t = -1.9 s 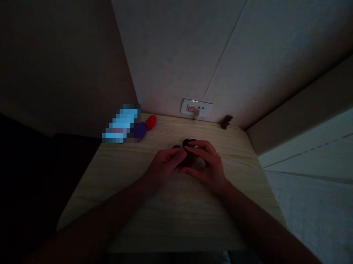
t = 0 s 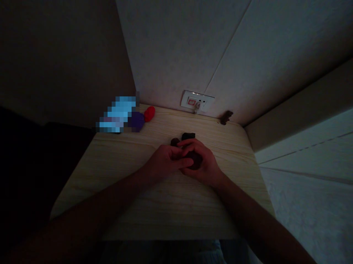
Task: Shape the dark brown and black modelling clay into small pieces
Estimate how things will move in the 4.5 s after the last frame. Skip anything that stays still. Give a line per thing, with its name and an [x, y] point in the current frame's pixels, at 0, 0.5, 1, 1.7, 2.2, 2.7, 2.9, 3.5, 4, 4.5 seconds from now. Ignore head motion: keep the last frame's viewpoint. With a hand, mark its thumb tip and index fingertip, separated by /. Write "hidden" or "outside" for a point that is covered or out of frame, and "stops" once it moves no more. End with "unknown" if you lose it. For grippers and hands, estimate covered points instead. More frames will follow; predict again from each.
large dark brown clay lump: [192, 160] [192, 162] [189, 162] [192, 160] [190, 151] [189, 152] [190, 152] [195, 157] [196, 156] [192, 157]
left hand: [194, 163]/[194, 161] [194, 162]/[194, 160] [193, 165]/[191, 163] [195, 162]/[194, 163] [190, 151]/[190, 153] [192, 151]/[190, 153] [191, 152]/[188, 150] [192, 158]/[192, 154] [192, 156]/[189, 151] [190, 154]/[188, 155]
right hand: [179, 167]/[183, 156] [178, 171]/[179, 154] [176, 176]/[177, 157] [179, 168]/[180, 156] [184, 164]/[184, 141] [181, 163]/[183, 143] [180, 163]/[184, 141] [179, 167]/[181, 153] [181, 161]/[187, 152] [179, 164]/[183, 150]

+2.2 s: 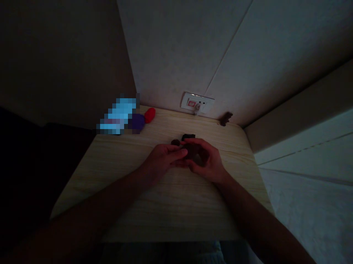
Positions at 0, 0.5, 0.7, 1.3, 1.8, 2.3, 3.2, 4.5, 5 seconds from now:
large dark brown clay lump: [190, 152] [189, 153] [190, 153] [195, 158] stops
left hand: [190, 152]/[190, 154] [192, 152]/[190, 154] [192, 153]/[188, 151] [193, 159]/[192, 155] [192, 157]/[190, 152] [190, 155]/[189, 156] [192, 155]/[189, 155] [195, 163]/[192, 162] [193, 159]/[190, 161]
right hand: [184, 165]/[184, 142] [181, 164]/[183, 144] [180, 164]/[184, 142] [179, 168]/[181, 154] [181, 162]/[187, 153] [179, 165]/[184, 151] [178, 166]/[186, 151] [181, 168]/[180, 151] [181, 168]/[183, 152]

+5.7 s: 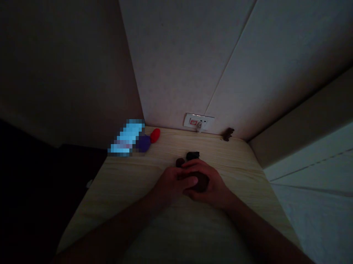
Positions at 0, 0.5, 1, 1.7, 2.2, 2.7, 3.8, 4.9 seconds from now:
large dark brown clay lump: [198, 182] [197, 184] [196, 182] [200, 178] [199, 181] [196, 182] [190, 173] [191, 170]
left hand: [198, 182]/[197, 181] [200, 184]/[198, 185] [201, 188]/[199, 183] [198, 178]/[196, 177] [198, 178]/[197, 178] [200, 189]/[198, 181] [197, 174]/[194, 166] [192, 172]/[191, 169]
right hand: [184, 195]/[184, 176] [184, 194]/[187, 179] [184, 199]/[184, 179] [186, 193]/[191, 177] [185, 194]/[188, 179] [186, 196]/[183, 177] [185, 187]/[186, 164] [191, 177]/[187, 164]

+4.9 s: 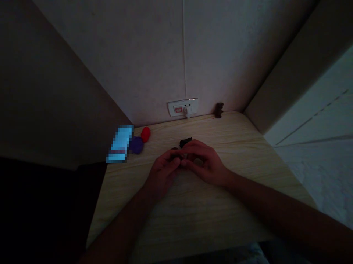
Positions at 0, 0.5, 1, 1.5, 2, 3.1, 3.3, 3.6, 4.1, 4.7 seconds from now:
left hand: [181, 159]/[182, 156] [177, 156]/[182, 156] [178, 157]/[178, 151] [183, 162]/[179, 152] [181, 158]/[177, 149] [179, 158]/[181, 150] [180, 159]/[182, 152] [181, 160]/[179, 147] [181, 159]/[181, 155] [181, 159]/[180, 155]
right hand: [182, 163]/[175, 153] [184, 165]/[173, 155] [189, 161]/[178, 157] [187, 159]/[182, 156] [189, 157]/[181, 153] [187, 160]/[180, 155] [187, 161]/[180, 158] [186, 158]/[180, 154] [185, 159]/[180, 156] [188, 155]/[184, 153]

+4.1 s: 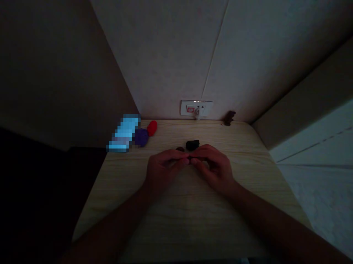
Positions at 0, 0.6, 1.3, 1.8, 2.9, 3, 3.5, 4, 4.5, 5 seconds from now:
left hand: [188, 160]/[189, 156] [188, 160]/[188, 155] [188, 162]/[186, 154] [188, 162]/[191, 158] [186, 158]/[180, 149] [187, 158]/[183, 149] [194, 166]/[191, 159] [191, 165]/[188, 151] [190, 161]/[189, 152] [190, 163]/[190, 157]
right hand: [193, 161]/[190, 157] [197, 157]/[193, 154] [194, 161]/[193, 152] [193, 160]/[190, 159] [186, 172]/[185, 154] [187, 172]/[186, 156] [187, 175]/[187, 156] [193, 163]/[189, 156] stops

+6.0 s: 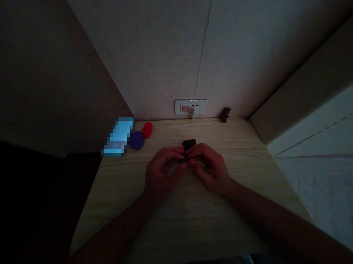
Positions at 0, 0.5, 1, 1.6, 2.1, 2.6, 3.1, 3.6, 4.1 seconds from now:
large dark brown clay lump: [185, 158] [186, 158] [182, 159] [184, 160] [185, 160] [184, 163] [190, 172] [193, 175] [194, 171]
left hand: [185, 165]/[183, 160] [184, 165]/[185, 158] [182, 164]/[182, 155] [182, 164]/[183, 159] [180, 159]/[180, 155] [184, 158]/[181, 155] [195, 174]/[195, 165] [197, 178]/[198, 176] [197, 175]/[197, 177]
right hand: [191, 163]/[189, 160] [190, 162]/[187, 157] [190, 164]/[188, 162] [191, 165]/[186, 162] [187, 167]/[184, 156] [183, 175]/[181, 155] [180, 187]/[176, 160] [182, 192]/[177, 172] [184, 184]/[178, 165]

